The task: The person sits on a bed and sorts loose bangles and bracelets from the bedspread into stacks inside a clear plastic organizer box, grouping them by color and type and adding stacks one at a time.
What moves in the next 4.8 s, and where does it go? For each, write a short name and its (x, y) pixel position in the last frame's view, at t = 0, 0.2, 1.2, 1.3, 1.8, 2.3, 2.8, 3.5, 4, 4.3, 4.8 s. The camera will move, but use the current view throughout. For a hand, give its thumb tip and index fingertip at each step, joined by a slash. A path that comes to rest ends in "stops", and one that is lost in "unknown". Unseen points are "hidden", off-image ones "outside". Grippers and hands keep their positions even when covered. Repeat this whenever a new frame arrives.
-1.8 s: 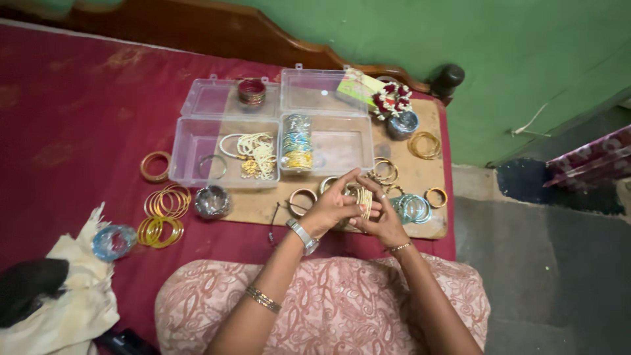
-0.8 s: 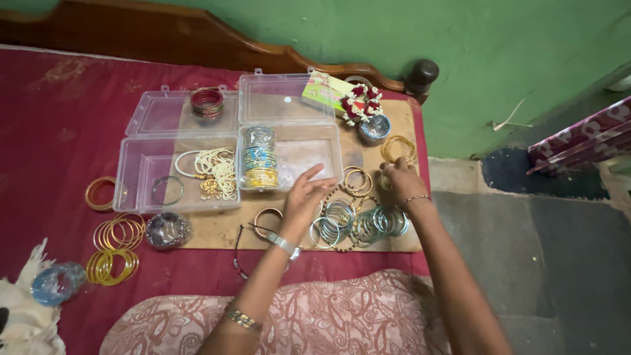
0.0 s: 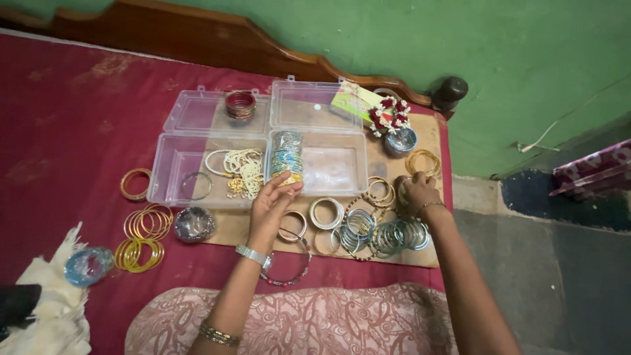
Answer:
bunch of cream bangles: (402, 189) (403, 190) (416, 187) stops
wrapped stack of black bangles: (194, 225) (194, 225) (194, 225) (194, 225) (194, 225) (187, 218) (264, 209) (333, 164) (332, 163) (325, 172) (323, 175)
left hand: (291, 193)/(289, 173) (286, 194)/(282, 173) (233, 202)/(223, 183) (223, 206)/(190, 180) (225, 218)/(157, 195) (200, 211)/(133, 214) (261, 204)/(264, 182) (327, 159)/(317, 153) (301, 179)/(287, 158) (302, 201)/(291, 173) (309, 205)/(295, 172)
right hand: (403, 204)/(402, 181) (402, 203)/(399, 177) (313, 215)/(319, 209) (310, 215)/(310, 207) (294, 216)/(290, 206) (294, 217)/(290, 207) (269, 251)/(278, 182) (326, 188)/(336, 145) (334, 185)/(329, 150) (334, 180)/(319, 153) (329, 182)/(320, 165)

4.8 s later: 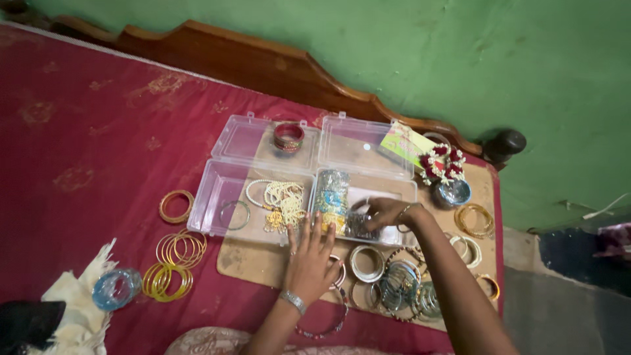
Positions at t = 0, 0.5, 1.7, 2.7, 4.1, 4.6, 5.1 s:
wrapped stack of light blue bangles: (116, 289) (116, 289) (116, 289) (131, 273) (313, 265) (372, 236) (386, 191)
left hand: (345, 258)/(334, 220) (342, 263)/(334, 224) (321, 262)/(318, 220) (148, 292)/(131, 243) (331, 282)/(314, 226) (372, 256)/(375, 197) (373, 207)/(393, 168)
right hand: (365, 231)/(354, 209) (363, 233)/(361, 226) (355, 213)/(370, 191) (249, 251)/(253, 215) (321, 281)/(344, 224) (383, 238)/(387, 217) (391, 197)/(393, 183)

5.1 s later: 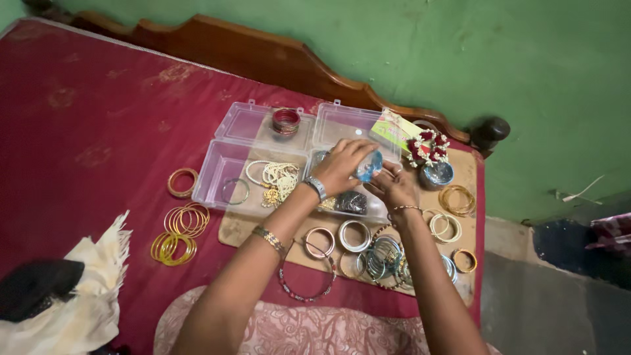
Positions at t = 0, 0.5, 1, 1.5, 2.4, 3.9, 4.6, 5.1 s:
wrapped stack of light blue bangles: (369, 166) (372, 180) (365, 183) (360, 186) (354, 190) (361, 181) stops
wrapped stack of blue-grey bangles: (436, 175) (436, 175) (436, 175) (436, 175) (436, 175) (436, 175) (441, 179) (441, 187)
left hand: (359, 183)/(376, 145) (357, 175)/(387, 172) (342, 194)/(381, 184) (358, 221)/(348, 182) (356, 227)/(348, 187) (373, 217)/(367, 181) (371, 212)/(364, 174) (373, 211)/(367, 175)
right hand: (377, 175)/(379, 163) (383, 189)/(381, 168) (378, 198)/(374, 188) (372, 187)/(369, 183) (368, 189)/(369, 185) (435, 193)/(446, 178) (434, 193)/(449, 181) (452, 192)/(449, 185)

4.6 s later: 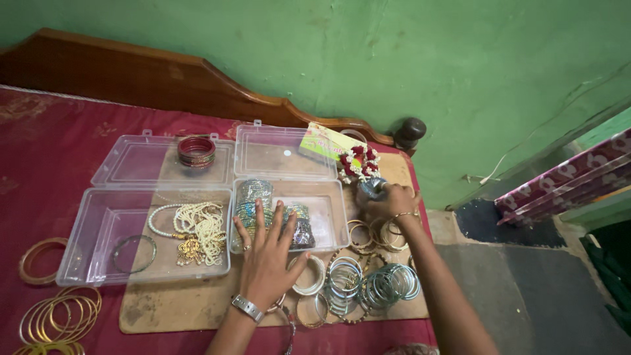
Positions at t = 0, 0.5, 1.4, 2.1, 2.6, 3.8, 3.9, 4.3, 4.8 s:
wrapped stack of blue-grey bangles: (372, 192) (375, 204) (287, 199) (293, 195) (285, 196) (283, 204) stops
left hand: (309, 253)/(291, 211) (311, 252)/(295, 211) (292, 236)/(277, 197) (293, 244)/(259, 204) (291, 244)/(255, 208) (230, 217)/(227, 202) (240, 219)/(227, 199) (312, 260)/(292, 219) (365, 308)/(367, 276)
right hand: (368, 208)/(379, 192) (386, 208)/(382, 198) (307, 217)/(314, 186) (301, 208)/(301, 180) (295, 199)/(297, 185) (332, 195)/(318, 190) (354, 207)/(339, 191) (425, 253)/(421, 243) (438, 257)/(434, 244)

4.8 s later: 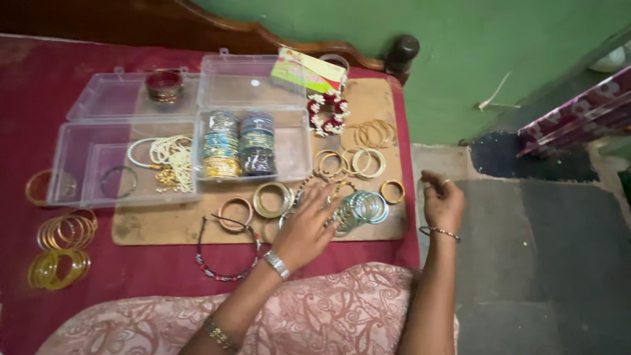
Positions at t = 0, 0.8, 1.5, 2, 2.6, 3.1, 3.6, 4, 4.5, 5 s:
ornate gold bangles: (271, 231) (271, 231) (284, 237) (283, 242) (274, 224) (288, 205) (298, 201) (322, 183) (324, 178) (324, 177)
left hand: (337, 224)/(341, 195) (234, 196)/(220, 170) (280, 244)/(278, 248) (278, 254)/(277, 248) (276, 227)/(279, 231) (295, 208)/(299, 213) (300, 209)/(296, 215) (289, 197)/(273, 175) (305, 187)/(281, 177) (298, 190)/(272, 172)
right hand: (429, 185)/(426, 173) (352, 184)/(351, 164) (345, 185)/(344, 172) (345, 186)/(344, 174) (305, 222)/(300, 186) (290, 231)/(286, 185) (311, 202)/(297, 189) (340, 182)/(328, 162) (343, 178)/(332, 158) (343, 179)/(333, 158)

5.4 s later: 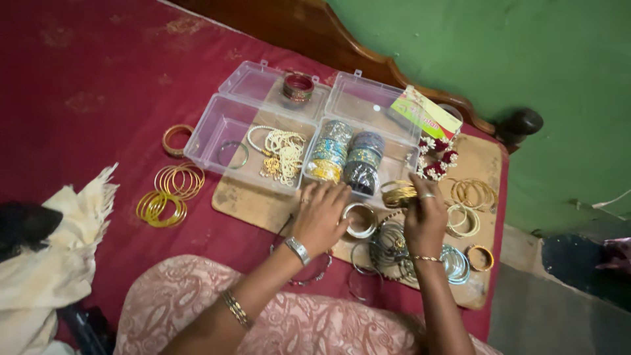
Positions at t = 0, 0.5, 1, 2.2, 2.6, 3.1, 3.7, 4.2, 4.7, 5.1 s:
ornate gold bangles: (398, 194) (363, 181) (369, 191) (364, 184) (365, 178) (365, 178) (367, 188) (362, 187) stops
left hand: (352, 218)/(346, 187) (357, 194)/(345, 161) (353, 195)/(354, 182) (361, 195)/(357, 173) (361, 184)/(354, 166) (360, 185)/(355, 169) (353, 189)/(368, 176) (355, 187)/(358, 176) (357, 177)/(351, 172) (355, 173)/(351, 171)
right hand: (416, 201)/(413, 174) (381, 194)/(379, 157) (376, 205)/(367, 174) (377, 194)/(376, 182) (378, 187)/(382, 174) (376, 187)/(386, 180) (372, 200)/(375, 187) (373, 200)/(371, 187) (374, 204)/(369, 188) (374, 206)/(370, 193)

